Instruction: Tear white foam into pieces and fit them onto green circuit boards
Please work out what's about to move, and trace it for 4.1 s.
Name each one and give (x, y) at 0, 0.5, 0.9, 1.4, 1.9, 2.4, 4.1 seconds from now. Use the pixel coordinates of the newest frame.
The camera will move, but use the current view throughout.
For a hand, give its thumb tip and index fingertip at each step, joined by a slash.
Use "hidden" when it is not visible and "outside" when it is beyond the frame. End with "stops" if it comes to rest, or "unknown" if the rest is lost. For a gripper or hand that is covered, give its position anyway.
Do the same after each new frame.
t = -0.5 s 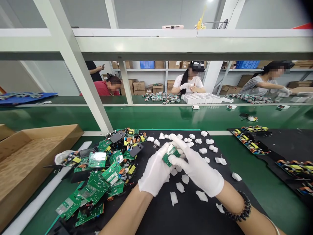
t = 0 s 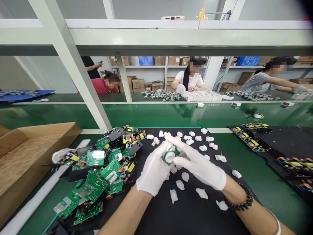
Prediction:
green circuit board with black plug: (170, 155) (175, 156) (179, 157) (180, 159) (179, 159) (174, 155) (172, 158)
white foam piece: (170, 157) (174, 156) (179, 156) (181, 158) (180, 159) (174, 154) (172, 155)
right hand: (171, 159)/(165, 137) (174, 158)/(170, 138) (176, 159)/(174, 141) (177, 158)/(172, 141) (180, 151)/(175, 144) (177, 152)/(171, 135) (171, 159)/(167, 138)

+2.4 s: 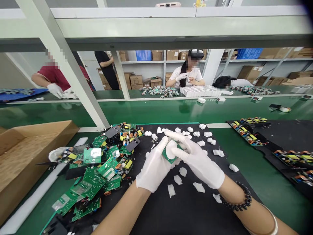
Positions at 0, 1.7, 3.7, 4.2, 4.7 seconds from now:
left hand: (170, 138)/(180, 138) (170, 139)/(173, 140) unknown
right hand: (173, 148)/(167, 132) (167, 156)/(164, 135) (169, 161)/(162, 137) (173, 154)/(165, 135) (172, 150)/(164, 137)

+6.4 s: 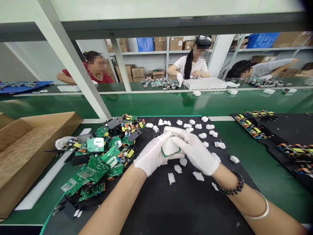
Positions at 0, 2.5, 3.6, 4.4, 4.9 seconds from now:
green circuit board with black plug: (170, 148) (174, 134) (161, 134) (143, 126) (144, 129)
white foam piece: hidden hidden hidden (164, 153) (171, 148)
right hand: (174, 138)/(166, 127) (173, 144)/(169, 123) (174, 145)/(170, 143) (166, 154)/(164, 156) (168, 143)/(178, 152)

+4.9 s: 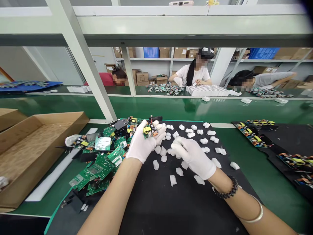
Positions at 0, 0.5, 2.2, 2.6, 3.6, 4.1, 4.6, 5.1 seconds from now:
green circuit board with black plug: (150, 131) (158, 136) (172, 149) (171, 149) (172, 153) (169, 150) stops
white foam piece: (175, 149) (176, 142) (175, 138) hidden hidden (173, 144) hidden hidden
left hand: (149, 121)/(155, 121) (159, 130)/(159, 124) unknown
right hand: (172, 145)/(181, 154) (175, 145)/(171, 136) (177, 138)/(174, 137) (178, 141)/(173, 136) (179, 139)/(171, 138) (176, 140)/(169, 136) (180, 135)/(168, 137) (174, 140)/(169, 142)

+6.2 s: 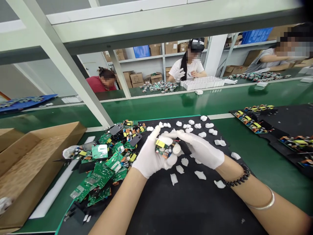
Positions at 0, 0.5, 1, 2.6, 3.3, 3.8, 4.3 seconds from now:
green circuit board with black plug: (164, 146) (161, 144) (166, 139) (161, 110) (223, 87) stops
white foam piece: (166, 140) (163, 140) (163, 146) hidden hidden hidden hidden
green circuit board with black plug: (133, 142) (133, 142) (133, 142) (133, 142) (133, 142) (164, 120) (164, 141)
left hand: (162, 127)/(171, 144) (163, 130)/(177, 128) (166, 140)/(166, 121) (159, 133)/(153, 116) (195, 200)/(198, 154) (150, 141)/(160, 138) (148, 129)/(154, 129)
right hand: (177, 132)/(164, 135) (180, 126)/(176, 117) (177, 141)/(169, 136) (163, 108)/(164, 106) (154, 137)/(153, 130) (151, 111)/(152, 117) (173, 126)/(170, 116)

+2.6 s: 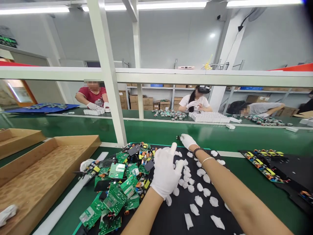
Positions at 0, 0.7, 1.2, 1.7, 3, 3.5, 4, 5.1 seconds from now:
green circuit board with black plug: (180, 138) (247, 141) stops
green circuit board with black plug: (146, 167) (146, 167) (182, 148) (179, 170) (171, 171) (168, 171) (171, 172) (178, 179)
white foam piece: hidden hidden hidden hidden hidden hidden (175, 178) (183, 179)
left hand: (180, 160)/(177, 144) outside/(228, 189) (178, 168)/(186, 166) (175, 156)/(177, 156) (172, 155)/(179, 155) (169, 157)/(170, 156) unknown
right hand: (179, 135)/(179, 133) (177, 164)/(175, 157) (177, 139)/(175, 144) (194, 156)/(190, 146) (187, 174)/(179, 174) (179, 176)/(180, 154) (174, 182)/(175, 157) (181, 176)/(181, 157)

